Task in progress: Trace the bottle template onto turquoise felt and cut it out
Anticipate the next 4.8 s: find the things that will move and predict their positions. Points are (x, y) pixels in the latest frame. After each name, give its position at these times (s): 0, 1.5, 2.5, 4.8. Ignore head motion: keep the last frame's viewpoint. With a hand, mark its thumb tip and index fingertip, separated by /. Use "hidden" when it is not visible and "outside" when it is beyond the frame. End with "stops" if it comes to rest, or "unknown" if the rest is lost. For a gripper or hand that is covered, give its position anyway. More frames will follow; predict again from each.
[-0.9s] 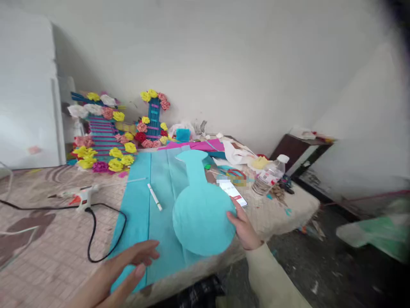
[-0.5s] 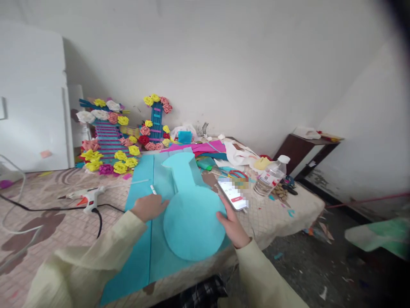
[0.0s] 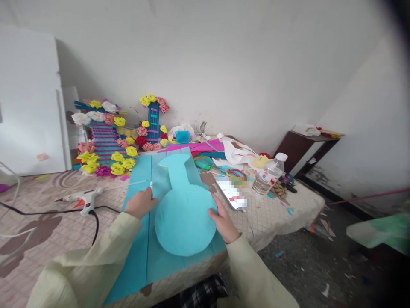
white marker pen: (151, 190) (142, 193) (79, 241) (242, 222)
white marker cap: (152, 184) (150, 180) (100, 216) hidden
left hand: (153, 198)/(151, 199) (133, 203)/(126, 209) (50, 279)/(40, 274) unknown
right hand: (208, 208)/(211, 193) (205, 210)/(204, 198) (185, 221)/(182, 214) (237, 215)/(228, 218)

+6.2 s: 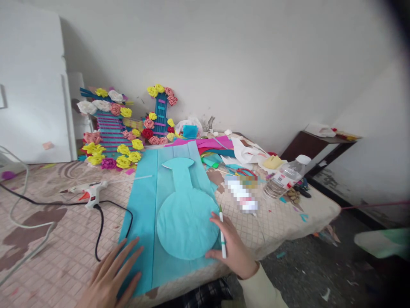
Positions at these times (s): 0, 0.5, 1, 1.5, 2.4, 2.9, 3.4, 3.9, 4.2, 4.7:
white marker pen: (222, 234) (224, 233) (226, 232) (241, 232) (237, 233) (236, 232) (238, 232) (231, 187) (189, 170) (202, 145)
left hand: (135, 276)/(143, 249) (163, 242)/(162, 222) (163, 241)/(162, 221) (170, 245)/(168, 225) (176, 234)/(176, 216) (198, 231)/(193, 210) (198, 233)/(194, 209) (194, 227)/(194, 210) (194, 221)/(194, 211) (198, 223)/(193, 202)
right hand: (207, 253)/(210, 221) (208, 248)/(213, 218) (215, 237)/(216, 217) (232, 229)/(229, 216) (227, 233)/(224, 222) (231, 230)/(224, 220) (231, 228)/(226, 219) (224, 183)/(214, 180) (178, 171)/(178, 178) (190, 151)/(193, 157)

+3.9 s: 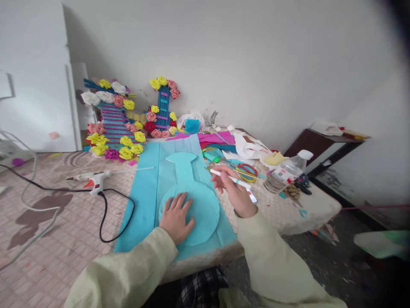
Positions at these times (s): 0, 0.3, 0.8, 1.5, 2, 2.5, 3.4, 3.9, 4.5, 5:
white marker pen: (229, 178) (189, 160) (202, 135) (163, 180) (165, 183) (166, 181) (173, 176) (177, 173) (179, 172) (183, 169)
right hand: (223, 173)/(213, 171) (179, 161)/(178, 168) (191, 141)/(193, 148) (156, 190)/(160, 189) (158, 193)/(162, 192) (160, 191)/(163, 190) (166, 181)/(169, 182) (170, 177)/(172, 179) (171, 176)/(173, 178) (175, 174)/(177, 176)

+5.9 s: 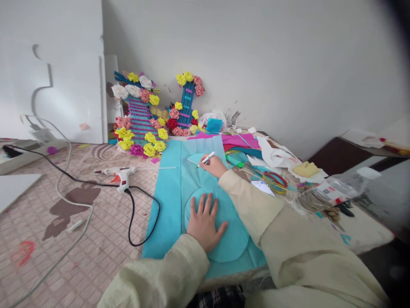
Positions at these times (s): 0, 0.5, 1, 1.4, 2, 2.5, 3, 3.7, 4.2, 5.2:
white marker pen: (206, 160) (195, 154) (194, 154) (193, 154) (195, 155) (197, 154) (200, 155) (201, 157) (203, 160) (207, 173)
right hand: (198, 163)/(200, 163) (190, 157)/(191, 156) unknown

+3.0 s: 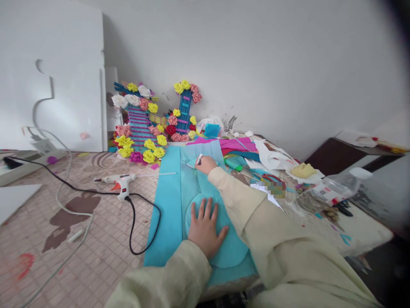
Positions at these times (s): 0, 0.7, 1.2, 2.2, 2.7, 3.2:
white marker pen: (199, 160) (200, 162) (202, 165) (207, 178) (206, 177) (221, 172)
right hand: (195, 166)/(197, 164) (197, 169)/(198, 167) (197, 171)/(199, 169) (200, 184)/(202, 184) (200, 181)/(202, 182) (212, 172)/(211, 176)

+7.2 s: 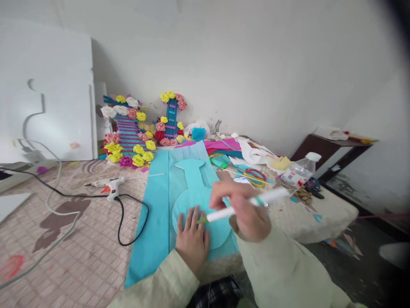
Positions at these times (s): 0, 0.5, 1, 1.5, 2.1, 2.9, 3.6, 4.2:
white marker pen: (247, 205) (177, 197) (174, 202) (175, 196) (178, 188) (191, 191) (199, 188) (191, 207)
right hand: (235, 206)/(209, 221) (171, 208)/(173, 208) (169, 215)/(171, 214) (167, 206)/(171, 206) (169, 196)/(172, 197) (184, 189)/(183, 193) (193, 183)/(190, 183) (181, 210)/(183, 211)

